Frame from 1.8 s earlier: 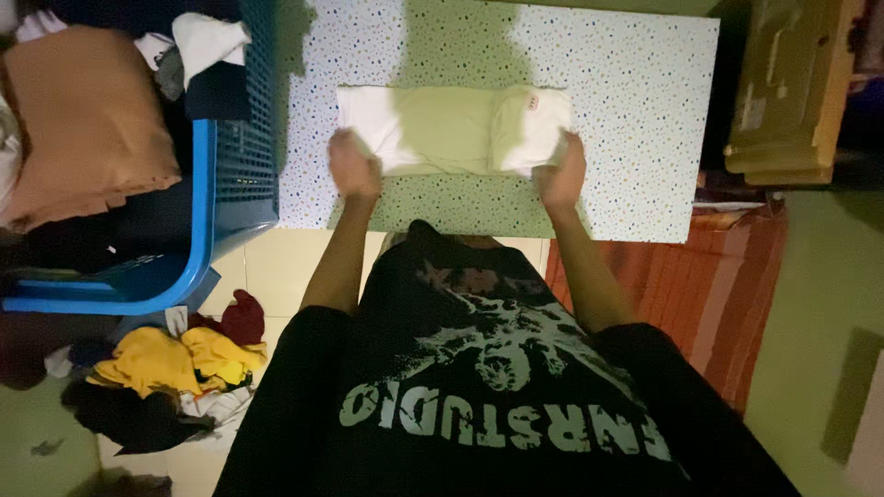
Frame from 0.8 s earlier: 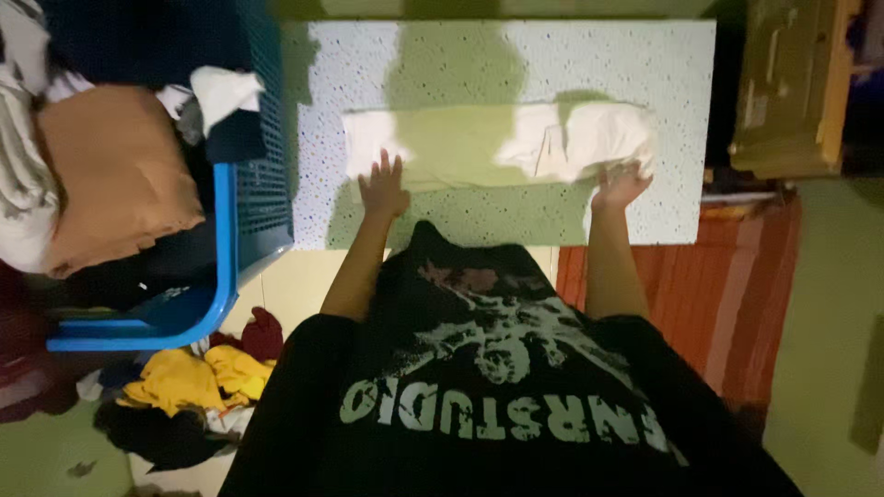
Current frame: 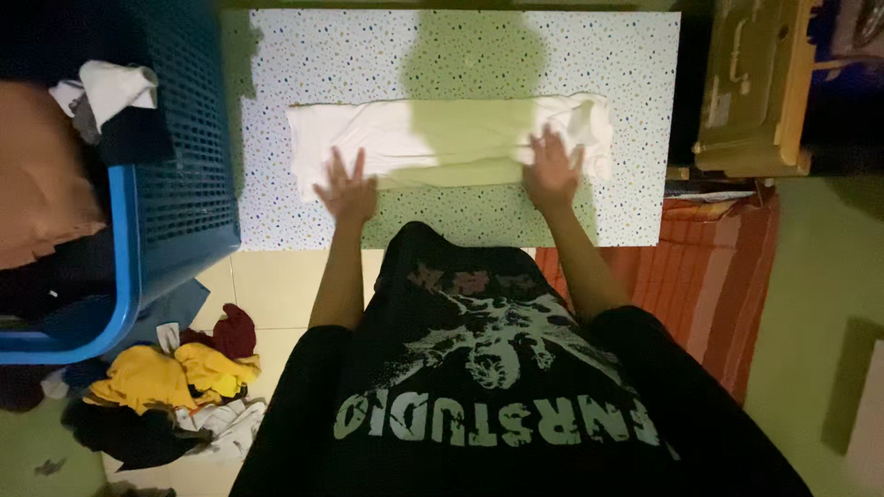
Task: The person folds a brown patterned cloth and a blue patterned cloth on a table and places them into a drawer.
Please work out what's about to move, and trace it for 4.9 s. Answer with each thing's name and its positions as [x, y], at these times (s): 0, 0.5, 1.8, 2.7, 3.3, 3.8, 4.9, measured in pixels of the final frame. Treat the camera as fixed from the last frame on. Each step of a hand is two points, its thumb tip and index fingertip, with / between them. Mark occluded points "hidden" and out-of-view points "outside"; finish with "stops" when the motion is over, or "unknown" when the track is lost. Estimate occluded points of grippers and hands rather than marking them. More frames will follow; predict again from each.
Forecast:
white garment with small red label: [450, 144] [431, 161] [436, 157] [393, 155] [350, 154] [376, 169] [390, 171]
left hand: [377, 180]/[359, 151] [347, 197]/[325, 168] [423, 187]/[425, 170] [413, 153]/[383, 124] [367, 170]/[384, 157] [383, 179]/[398, 177] [410, 202]/[377, 175]
right hand: [525, 166]/[534, 135] [530, 178]/[542, 146] [534, 138]/[545, 129] [478, 159]/[488, 154] [407, 183]/[396, 162] [442, 165]/[441, 150] [413, 197]/[422, 163]

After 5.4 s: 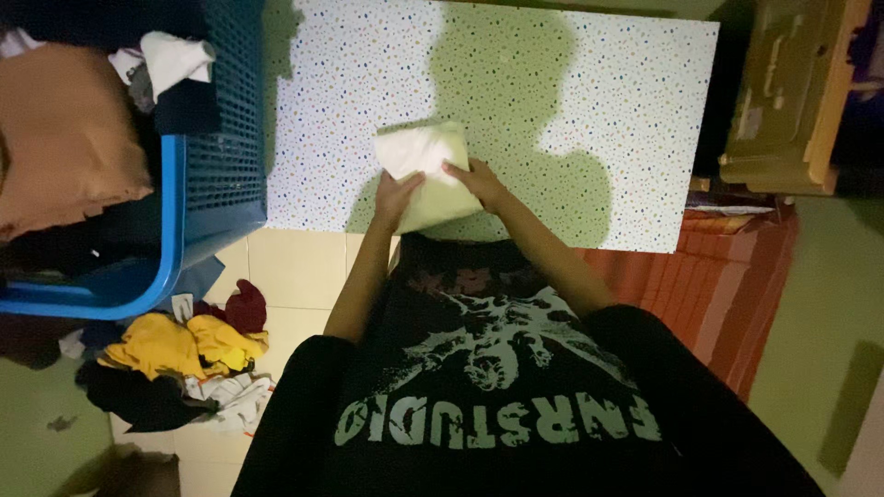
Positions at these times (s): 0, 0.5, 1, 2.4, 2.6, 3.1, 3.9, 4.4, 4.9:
white garment with small red label: [425, 173] [470, 144] [494, 162] [417, 284] [403, 282] [416, 235] [550, 135] [586, 89] [582, 109]
left hand: [422, 175]/[407, 165] [448, 139]/[435, 119] [462, 148]/[453, 119] [386, 261]/[398, 223] [368, 262]/[376, 216] [375, 218]/[375, 166] [502, 136]/[497, 84] [539, 84]/[541, 32] [548, 68]/[560, 36]
right hand: [446, 165]/[448, 164] [501, 151]/[500, 136] [528, 173]/[530, 151] [438, 318]/[463, 291] [427, 319]/[455, 288] [452, 269]/[476, 231] [598, 160]/[629, 115] [609, 137]/[630, 110] [661, 94]/[662, 80]

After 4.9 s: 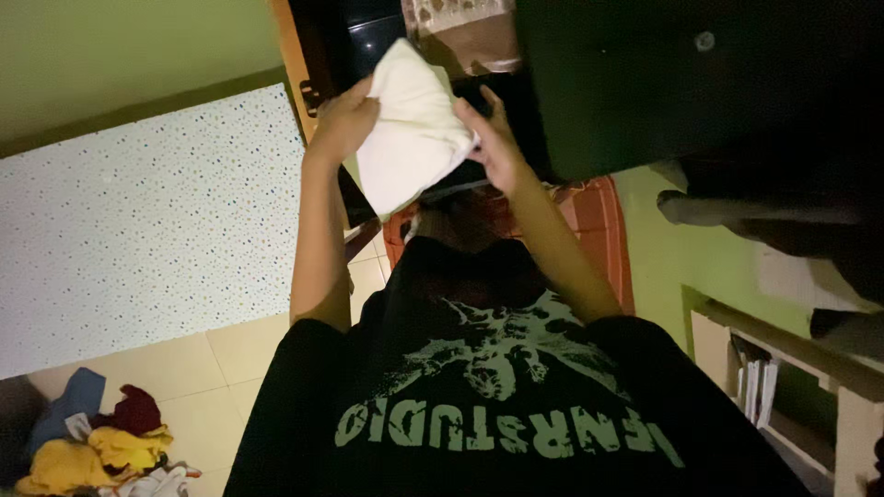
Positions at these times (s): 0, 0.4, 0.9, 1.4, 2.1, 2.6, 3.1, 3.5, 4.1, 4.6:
white garment with small red label: [412, 127] [404, 129] [423, 144] [411, 151] [439, 147] [476, 130] [469, 132] [459, 133] stops
left hand: [374, 100]/[381, 74] [402, 108]/[413, 90] [418, 150]/[402, 130] [426, 163]/[400, 137] [449, 171]/[434, 130] [485, 168]/[478, 132] [471, 170]/[464, 141] [474, 188]/[472, 164] [446, 163]/[437, 144] [387, 141]/[378, 144]
right hand: [457, 109]/[474, 96] [439, 128]/[455, 99] [479, 146]/[487, 124] [461, 133]/[465, 101] [459, 141]/[462, 133] [464, 142]/[468, 131] [472, 153]/[473, 144] [471, 166]/[471, 156] [471, 165]/[467, 154] [402, 144]/[395, 119]

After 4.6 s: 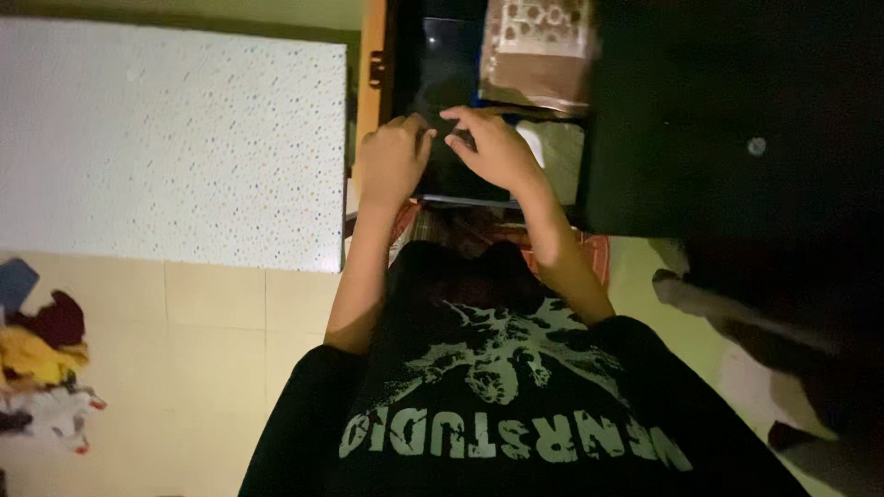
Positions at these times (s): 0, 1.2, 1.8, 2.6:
left hand: [432, 132]/[421, 133] [427, 156]/[418, 161] [405, 168]/[397, 172] [414, 164]/[407, 168]
right hand: [447, 139]/[446, 112] [467, 149]/[457, 136] [467, 150]/[459, 138] [461, 146]/[452, 132]

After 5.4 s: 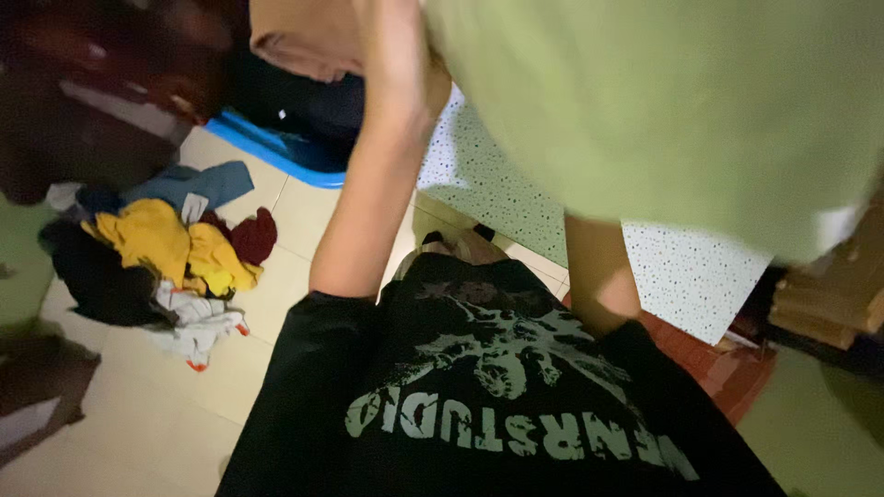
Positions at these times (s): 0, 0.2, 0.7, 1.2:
plain white cloth: [649, 104] [591, 88] [536, 93] [471, 114]
left hand: outside outside [493, 87]/[476, 78] [441, 111]/[451, 119]
right hand: [590, 70]/[579, 34] [622, 81]/[598, 49] [573, 126]/[571, 108] [454, 173]/[464, 134]

